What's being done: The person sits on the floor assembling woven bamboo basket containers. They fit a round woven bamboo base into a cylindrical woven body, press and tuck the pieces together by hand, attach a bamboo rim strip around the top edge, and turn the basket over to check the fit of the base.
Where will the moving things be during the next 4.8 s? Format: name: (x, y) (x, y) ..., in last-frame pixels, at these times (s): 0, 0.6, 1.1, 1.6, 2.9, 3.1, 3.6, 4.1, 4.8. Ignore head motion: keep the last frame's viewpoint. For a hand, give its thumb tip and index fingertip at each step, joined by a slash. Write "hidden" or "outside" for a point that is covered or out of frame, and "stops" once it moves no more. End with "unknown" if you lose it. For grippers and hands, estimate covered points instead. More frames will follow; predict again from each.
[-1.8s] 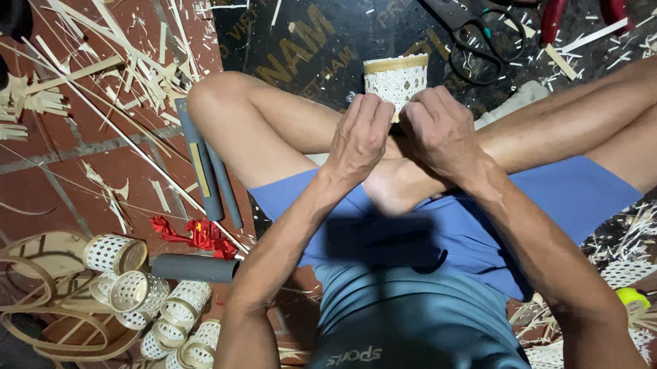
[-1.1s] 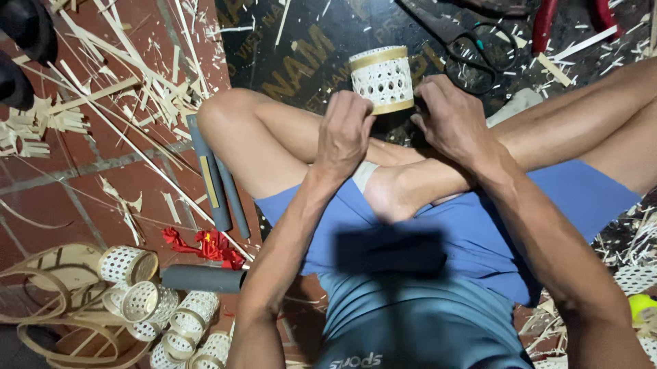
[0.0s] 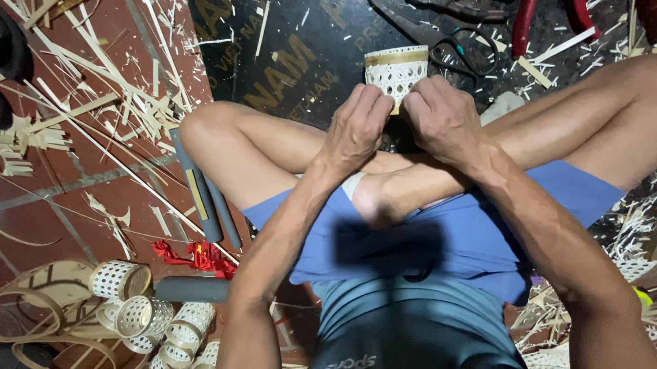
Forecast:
white woven bamboo basket with tan rims: (396, 77) (397, 73) (391, 75) (400, 65) (393, 86) (393, 81) (391, 61) (390, 69) (378, 78)
left hand: (384, 112)/(385, 108) (386, 107)/(386, 104) (370, 117)/(366, 93) (377, 105)/(376, 97) (361, 91)/(362, 76) (364, 84)/(362, 69) (361, 91)/(373, 80) (373, 93)/(373, 88) (381, 98)/(380, 66)
right hand: (412, 112)/(415, 107) (409, 110)/(414, 97) (418, 100)/(426, 86) (422, 100)/(438, 84) (425, 84)/(425, 82) (424, 75)/(423, 76) (394, 100)/(395, 80) (400, 95)/(406, 93) (403, 66)/(408, 48)

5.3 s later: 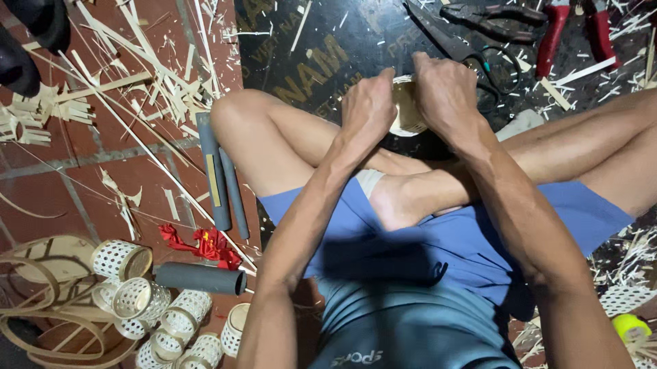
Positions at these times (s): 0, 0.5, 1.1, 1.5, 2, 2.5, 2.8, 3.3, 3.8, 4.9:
left hand: (384, 93)/(387, 84) (381, 92)/(394, 68) (388, 88)/(396, 68) (391, 93)/(381, 54) (395, 123)/(386, 113) (396, 111)/(390, 93) (401, 114)/(386, 85) (390, 98)/(401, 77) (405, 86)/(400, 83) (391, 95)/(391, 76)
right hand: (416, 80)/(421, 68) (410, 84)/(413, 73) (399, 84)/(402, 70) (409, 73)/(413, 56) (434, 114)/(443, 120) (435, 93)/(437, 95) (431, 100)/(438, 80) (421, 89)/(425, 81) (413, 77)/(433, 82) (413, 69)/(422, 68)

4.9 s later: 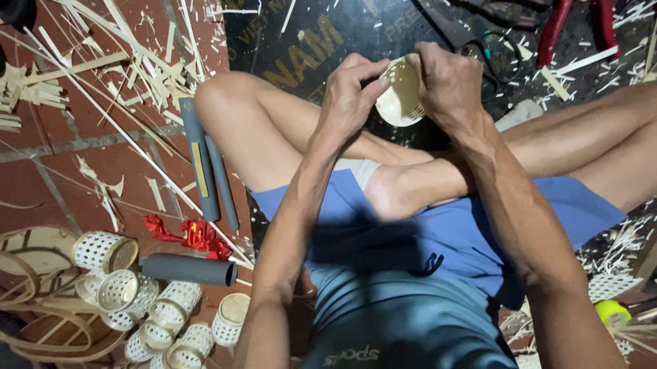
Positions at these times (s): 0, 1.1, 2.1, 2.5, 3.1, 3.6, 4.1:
white woven bamboo basket with tan rims: (402, 92) (416, 89) (420, 60) (418, 68) (405, 67) (400, 67) (395, 61)
left hand: (387, 80)/(387, 60) (388, 93)/(391, 79) (382, 104)/(385, 87) (376, 105)/(382, 90) (379, 92)/(363, 48) (376, 92)/(362, 46) (369, 94)/(361, 37)
right hand: (410, 52)/(419, 52) (442, 67)/(445, 69) (466, 75)/(461, 59) (452, 69)/(466, 27) (443, 73)/(442, 46) (432, 87)/(438, 53) (435, 65)/(432, 46)

